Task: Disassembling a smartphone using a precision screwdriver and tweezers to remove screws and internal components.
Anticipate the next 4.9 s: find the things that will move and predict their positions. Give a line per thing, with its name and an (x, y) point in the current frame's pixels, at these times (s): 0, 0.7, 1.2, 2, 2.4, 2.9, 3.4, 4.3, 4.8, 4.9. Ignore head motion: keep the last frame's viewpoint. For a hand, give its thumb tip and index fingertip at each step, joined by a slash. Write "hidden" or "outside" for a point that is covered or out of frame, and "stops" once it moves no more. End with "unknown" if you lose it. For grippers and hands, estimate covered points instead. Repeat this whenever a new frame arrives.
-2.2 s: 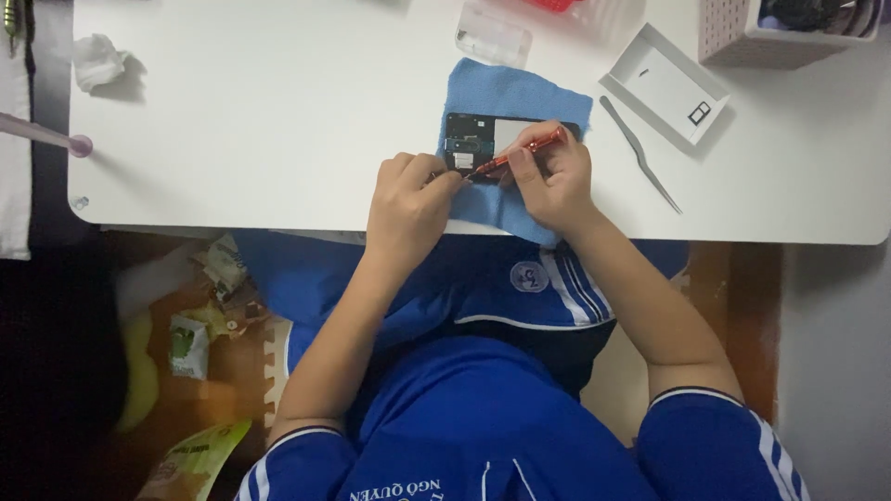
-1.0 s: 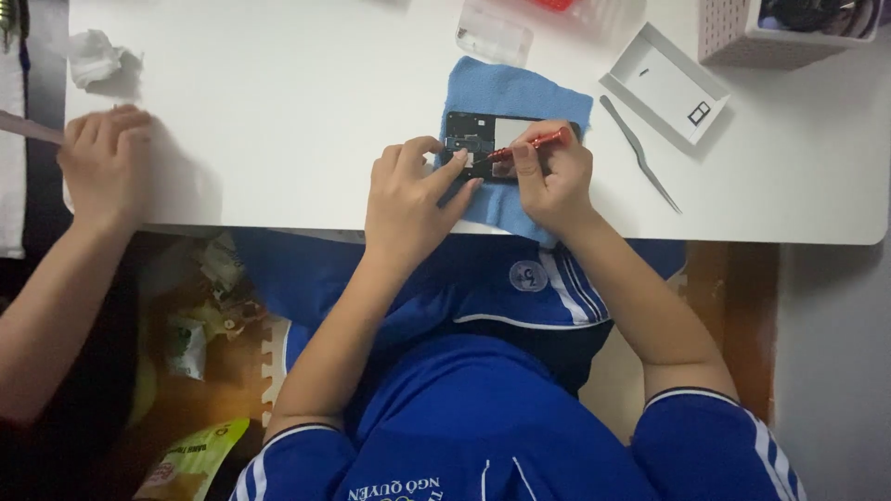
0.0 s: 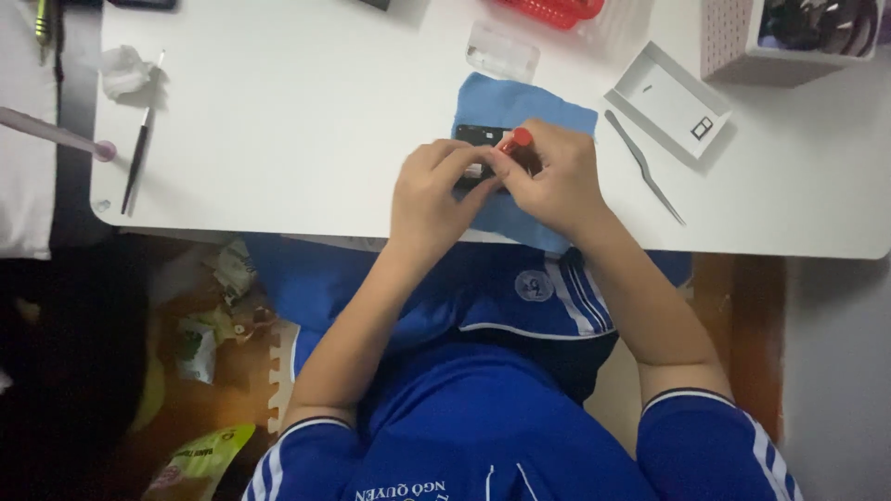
red precision screwdriver: (512, 147) (511, 140) (503, 143) (495, 149) (496, 147) (470, 150) (497, 141) (496, 146) (508, 106) (539, 62)
left hand: (493, 179)/(493, 153) (504, 174)/(498, 147) (497, 171)/(490, 158) (494, 173)/(488, 155) (501, 172)/(493, 155) (486, 174)/(484, 162) (500, 172)/(500, 161) (507, 183)/(509, 156) (471, 175)/(461, 143) (446, 173)/(450, 144)
right hand: (489, 150)/(502, 156) (494, 129)/(494, 121) (488, 133)/(492, 120) (481, 142)/(483, 132) (483, 141)/(483, 131) (458, 143)/(451, 137) (490, 120)/(477, 124) (483, 124)/(487, 155) (494, 94)/(500, 105) (553, 29)/(537, 52)

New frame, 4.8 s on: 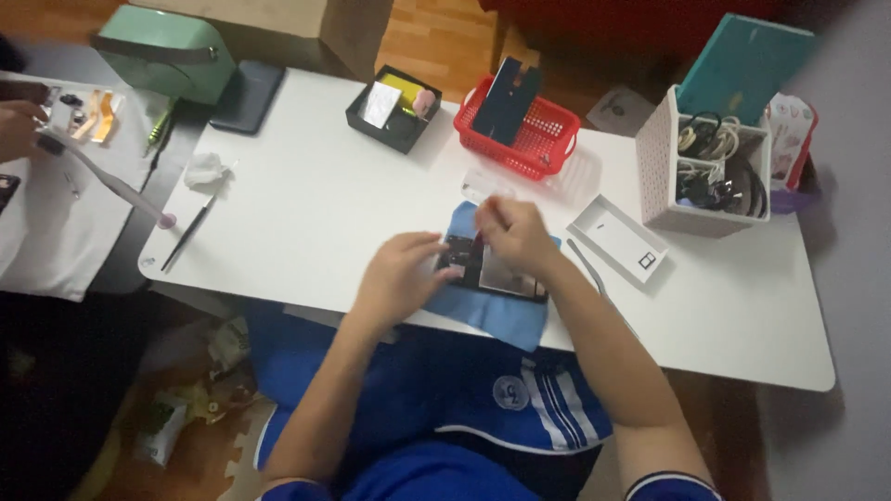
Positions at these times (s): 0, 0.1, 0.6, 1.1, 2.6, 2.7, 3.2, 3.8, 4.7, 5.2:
red precision screwdriver: (484, 223) (507, 195) (500, 181) (498, 184) (476, 238) (476, 241) (476, 237) (474, 239) (467, 246) (464, 252)
left hand: (453, 271)/(447, 246) (433, 268)/(438, 245) (436, 267)/(441, 253) (436, 268)/(441, 253) (431, 268)/(448, 254) (431, 269)/(448, 255) (431, 267)/(448, 254) (433, 269)/(446, 257) (469, 274)/(473, 247) (464, 275)/(461, 259)
right hand: (474, 212)/(479, 222) (516, 174)/(506, 189) (506, 173)/(506, 173) (504, 173)/(502, 176) (473, 221)/(474, 238) (472, 224)/(473, 241) (465, 233)/(469, 243) (464, 234)/(468, 248) (455, 244)/(450, 226) (455, 250)/(445, 233)

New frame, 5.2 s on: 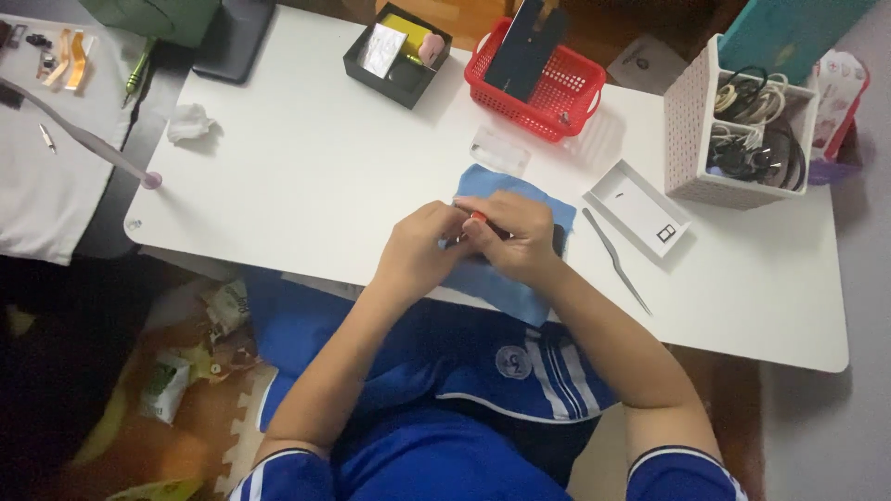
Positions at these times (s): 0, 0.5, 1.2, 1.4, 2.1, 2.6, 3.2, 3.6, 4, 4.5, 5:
red precision screwdriver: (473, 221) (475, 221) (476, 221) (476, 219) (476, 218) (523, 173) (508, 154) (507, 152) (512, 153) (526, 161) (537, 230)
left hand: (471, 245)/(469, 229) (472, 240)/(476, 231) (473, 246)/(465, 228) (477, 241)/(483, 231) (468, 246)/(466, 228) (475, 246)/(471, 220) (470, 241)/(470, 222) (465, 241)/(469, 223) (466, 243)/(469, 223) (449, 222)/(452, 207) (453, 223)/(455, 211)
right hand: (464, 220)/(454, 202) (466, 218)/(455, 201) (463, 218)/(455, 199) (463, 215)/(453, 197) (465, 213)/(451, 206) (511, 160)/(501, 183) (495, 146)/(496, 142) (495, 147)/(496, 142) (501, 144)/(502, 141) (518, 152)/(518, 149) (529, 224)/(526, 220)

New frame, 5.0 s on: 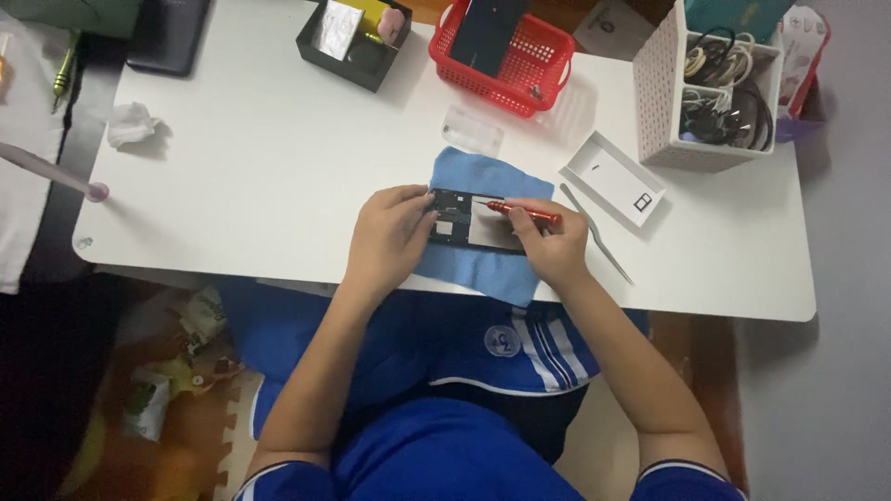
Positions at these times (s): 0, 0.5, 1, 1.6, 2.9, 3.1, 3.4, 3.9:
left hand: (432, 212)/(433, 199) (441, 218)/(439, 194) (472, 237)/(471, 201) (473, 237)/(470, 200) (468, 235)/(453, 189) (467, 236)/(454, 189) (472, 239)/(467, 199) (472, 243)/(463, 201)

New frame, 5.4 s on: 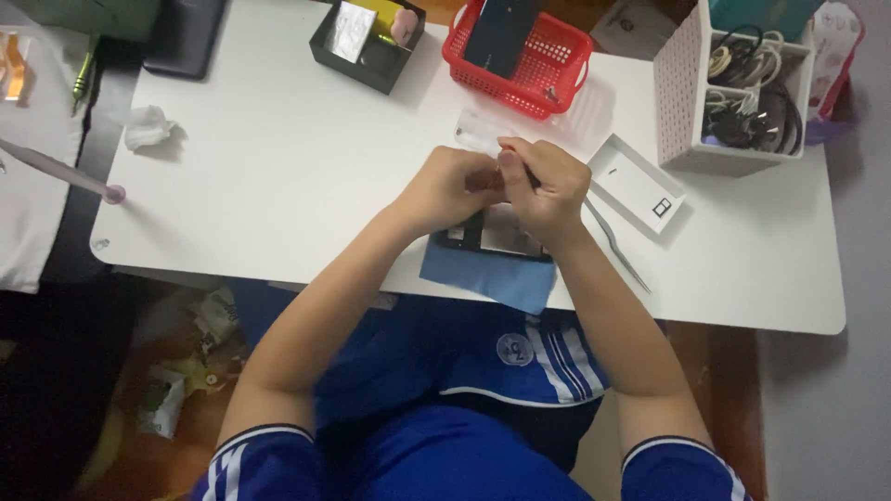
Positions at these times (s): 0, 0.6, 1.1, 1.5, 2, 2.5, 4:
red precision screwdriver: (500, 173) (499, 173) (497, 179) (498, 179) (496, 179) (497, 179) (499, 137)
left hand: (504, 198)/(506, 181) (521, 210)/(514, 164) (503, 208)/(496, 174) (509, 216)/(500, 182) (498, 203)/(492, 181) (497, 203)/(495, 184) (444, 143)/(448, 130)
right hand: (504, 147)/(493, 147) (507, 144)/(498, 143) (505, 151)/(494, 150) (506, 151)/(497, 147) (505, 152)/(492, 149) (502, 155)/(489, 153) (492, 132)/(495, 127)

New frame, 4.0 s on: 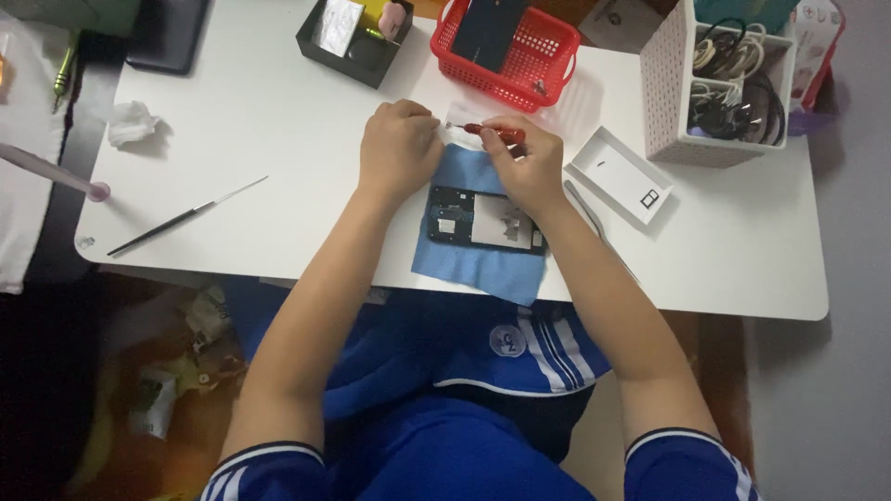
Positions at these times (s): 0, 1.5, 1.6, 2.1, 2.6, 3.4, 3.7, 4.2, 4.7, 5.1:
red precision screwdriver: (487, 131) (496, 131) (498, 131) (491, 131) (490, 131) (492, 134) (493, 133) (497, 133) (507, 144) (497, 154)
left hand: (433, 137)/(437, 125) (450, 141)/(456, 135) (450, 140)/(458, 135) (449, 138)/(451, 126) (448, 137)/(452, 129) (454, 139)/(453, 131) (456, 143)/(456, 134) (454, 143)/(455, 136) (434, 137)/(439, 118) (415, 238)/(414, 226)
right hand: (480, 126)/(484, 121) (493, 126)/(493, 125) (495, 125)/(494, 123) (488, 127)/(485, 126) (482, 128)/(481, 124) (487, 129)/(487, 127) (492, 128)/(490, 130) (494, 128)/(492, 129) (509, 128)/(504, 141) (498, 131)/(496, 157)

